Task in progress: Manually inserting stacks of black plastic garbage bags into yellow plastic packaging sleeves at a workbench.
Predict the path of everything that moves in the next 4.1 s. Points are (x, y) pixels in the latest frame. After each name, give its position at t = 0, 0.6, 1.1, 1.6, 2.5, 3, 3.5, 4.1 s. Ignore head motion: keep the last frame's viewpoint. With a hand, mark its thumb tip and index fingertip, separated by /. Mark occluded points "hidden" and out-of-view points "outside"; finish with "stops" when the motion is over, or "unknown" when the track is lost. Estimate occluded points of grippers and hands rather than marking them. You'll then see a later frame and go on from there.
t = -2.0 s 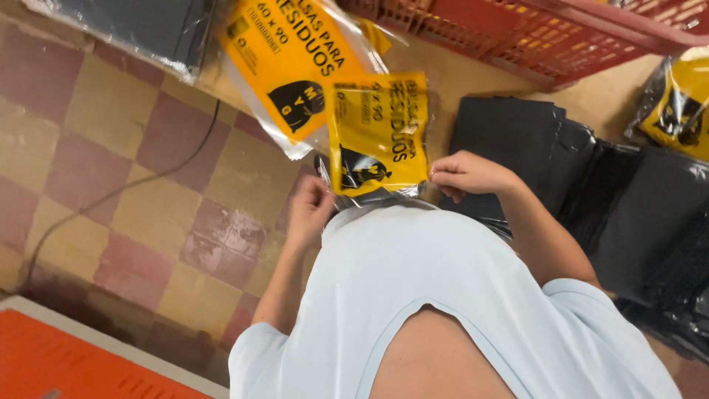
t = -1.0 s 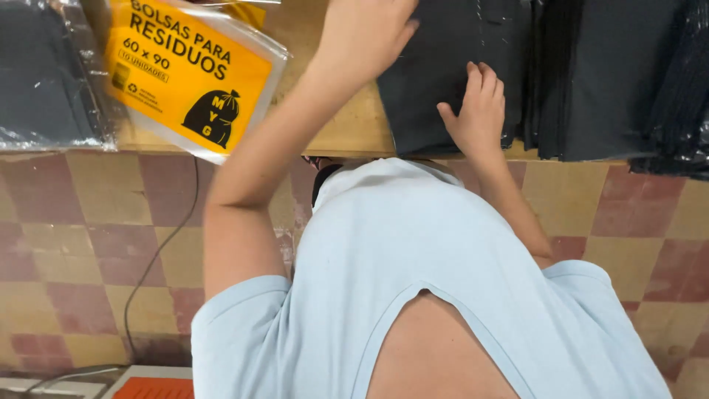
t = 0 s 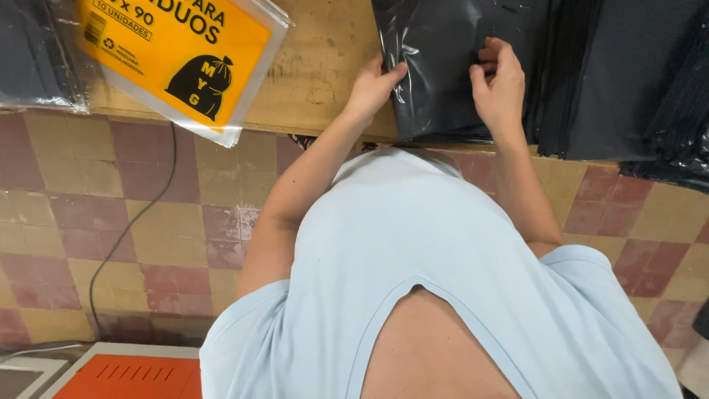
folded stack of black garbage bags: (454, 61) (310, 74) (326, 77) (342, 79) (299, 61) (239, 49) (271, 44) (327, 82)
yellow printed packaging sleeve: (175, 47) (175, 47) (177, 65) (169, 56) (121, 61) (80, 43) (95, 35) (166, 58)
left hand: (404, 64)/(397, 55) (282, 126)/(282, 136) (238, 78)/(230, 69) (230, 69)/(232, 77) (162, 44)/(171, 50) (187, 70)/(185, 74) (211, 66)/(211, 66) (253, 64)/(249, 63)
right hand: (476, 68)/(486, 42) (343, 79)/(364, 24) (361, 64)/(368, 48) (380, 82)/(372, 56) (346, 64)/(341, 40) (243, 41)/(241, 20) (278, 31)/(293, 12) (366, 83)/(358, 64)

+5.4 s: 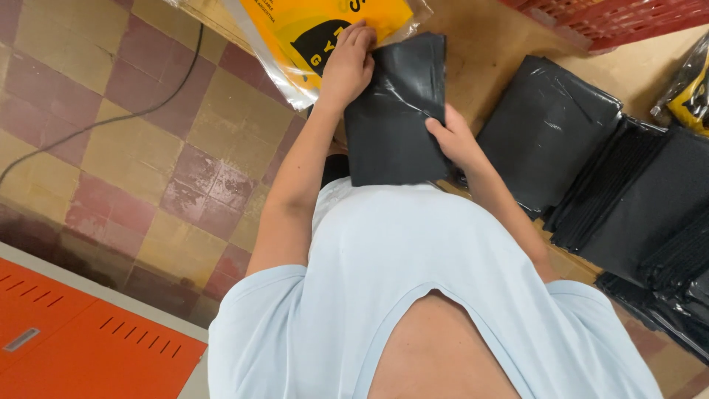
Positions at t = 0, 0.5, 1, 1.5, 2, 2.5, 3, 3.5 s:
folded stack of black garbage bags: (397, 111) (378, 90) (351, 73) outside outside outside outside outside
yellow printed packaging sleeve: (327, 24) (318, 8) (333, 38) outside outside outside outside outside
left hand: (367, 54)/(375, 38) (335, 64)/(331, 48) (320, 139)/(316, 131) outside outside outside outside outside
right hand: (430, 120)/(423, 106) (414, 23)/(424, 19) (410, 67)/(415, 77) outside outside outside outside outside

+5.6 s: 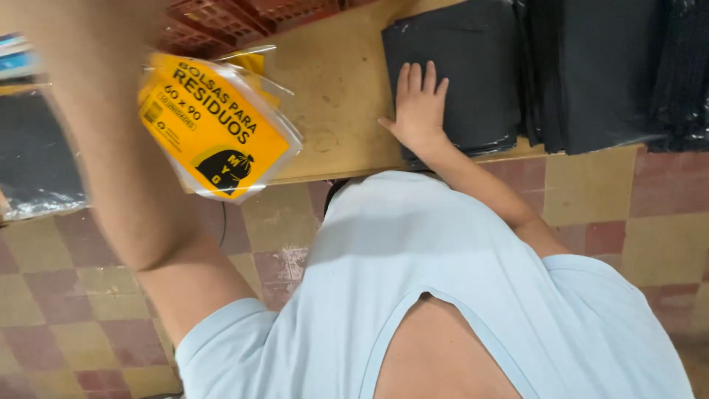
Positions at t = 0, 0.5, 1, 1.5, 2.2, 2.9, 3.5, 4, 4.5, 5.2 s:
folded stack of black garbage bags: (456, 78) (456, 78) (378, 95) (341, 113) (340, 111) (347, 114) (377, 112) (352, 151) (327, 165) (314, 167)
yellow printed packaging sleeve: (216, 127) (216, 127) (216, 127) (216, 127) (216, 127) (216, 146) (234, 127) (233, 113) (225, 122) (216, 124)
left hand: (286, 38)/(276, 33) (382, 73)/(383, 84) (339, 117)/(336, 121) (300, 90)/(288, 80) (306, 75)/(298, 68) (260, 169)/(245, 162) (287, 144)/(281, 137) (280, 133)/(281, 127) (288, 129)/(276, 125) (267, 122)/(262, 115)
right hand: (384, 118)/(408, 64) (408, 115)/(413, 100) (414, 121)/(412, 98) (383, 105)/(376, 107) (374, 111)/(366, 91) (374, 98)/(374, 88) (407, 113)/(406, 96) (387, 140)/(381, 125) (360, 147)/(351, 142) (343, 153)/(338, 151)

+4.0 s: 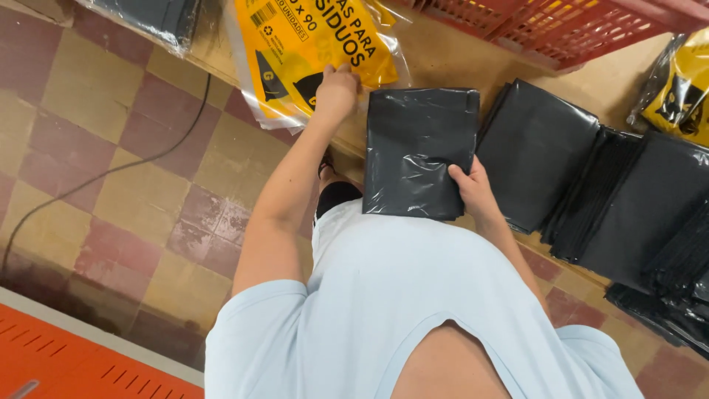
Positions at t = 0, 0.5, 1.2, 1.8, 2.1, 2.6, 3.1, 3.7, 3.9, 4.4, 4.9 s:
folded stack of black garbage bags: (419, 153) (389, 150) (377, 143) (354, 139) (349, 134) (338, 121) (325, 82) (257, 53) (229, 33) outside outside
yellow printed packaging sleeve: (327, 47) (325, 47) (317, 43) (309, 44) (315, 46) (313, 53) (335, 65) (273, 32) (243, 10) outside outside
left hand: (354, 94)/(357, 90) (375, 96)/(366, 85) (364, 77)/(363, 68) (371, 55)/(371, 41) (376, 100)/(375, 88) (293, 134)/(287, 134) (339, 159)/(312, 96) (225, 37)/(225, 3) (173, 0)/outside outside outside
right hand: (451, 164)/(451, 149) (421, 155)/(415, 145) (403, 149)/(398, 145) (379, 128)/(377, 123) (378, 100)/(383, 96) (389, 90)/(389, 102) (367, 105)/(363, 119) (344, 40)/(348, 17) (349, 16)/outside outside outside

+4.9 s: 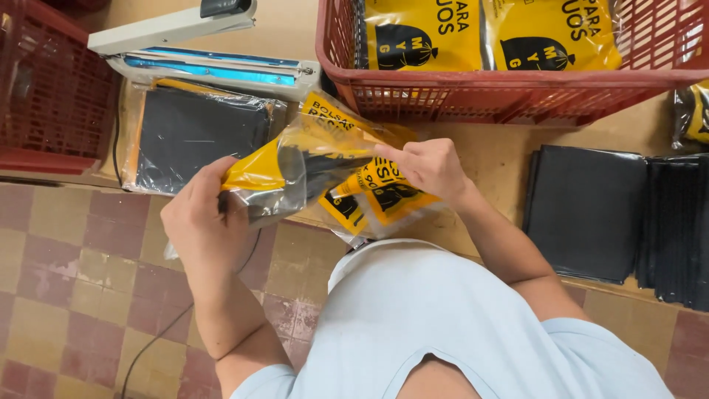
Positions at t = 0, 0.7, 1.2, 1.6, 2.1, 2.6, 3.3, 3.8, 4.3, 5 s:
folded stack of black garbage bags: (299, 177) (307, 201) (285, 219) (336, 184) (460, 160) hidden hidden hidden hidden hidden
yellow printed packaging sleeve: (297, 164) (298, 192) (280, 206) (321, 160) (428, 136) hidden hidden hidden hidden hidden
folded stack of black garbage bags: (585, 213) (585, 213) (585, 213) (585, 213) (585, 213) (585, 213) (583, 200) (545, 234) (491, 219) (462, 225)
yellow printed packaging sleeve: (397, 186) (397, 186) (397, 186) (397, 186) (397, 186) (397, 186) (397, 186) (397, 186) (366, 175) (372, 171)
left hand: (224, 194)/(237, 163) (210, 224)/(234, 199) (186, 248)/(219, 210) (237, 176)/(219, 160) (329, 132)/(345, 77) unknown
right hand: (400, 148)/(387, 152) (394, 159)/(376, 157) (385, 178)/(395, 119) (434, 137)/(435, 110) (552, 132)/(545, 144) (532, 215)/(564, 187) (541, 207)/(545, 183) (553, 222)/(588, 191) (522, 213)/(517, 197) (490, 214)/(485, 199)

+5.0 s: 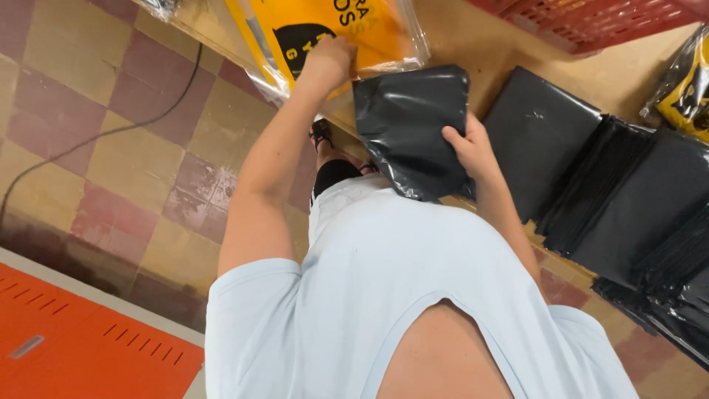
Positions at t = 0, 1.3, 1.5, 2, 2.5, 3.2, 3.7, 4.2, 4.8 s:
folded stack of black garbage bags: (412, 131) (431, 126) (444, 127) (424, 133) (391, 127) (372, 106) (371, 102) (377, 93) (370, 117)
yellow printed packaging sleeve: (338, 31) (329, 31) (332, 28) (337, 31) (338, 36) (324, 28) (368, 70) (382, 77) (390, 104)
left hand: (353, 78)/(347, 65) (347, 67)/(351, 52) (364, 77)/(352, 55) (358, 71)/(361, 71) (382, 80)/(373, 56) (320, 104)/(305, 95) (328, 157)/(326, 153) (358, 106)/(376, 91) (328, 96)/(372, 88)
right hand: (445, 127)/(447, 109) (464, 120)/(467, 94) (478, 126)/(481, 101) (453, 136)/(456, 115) (419, 116)/(417, 94) (415, 26)/(416, 37) (428, 145)/(433, 149) (431, 99)/(430, 86) (457, 68)/(457, 57)

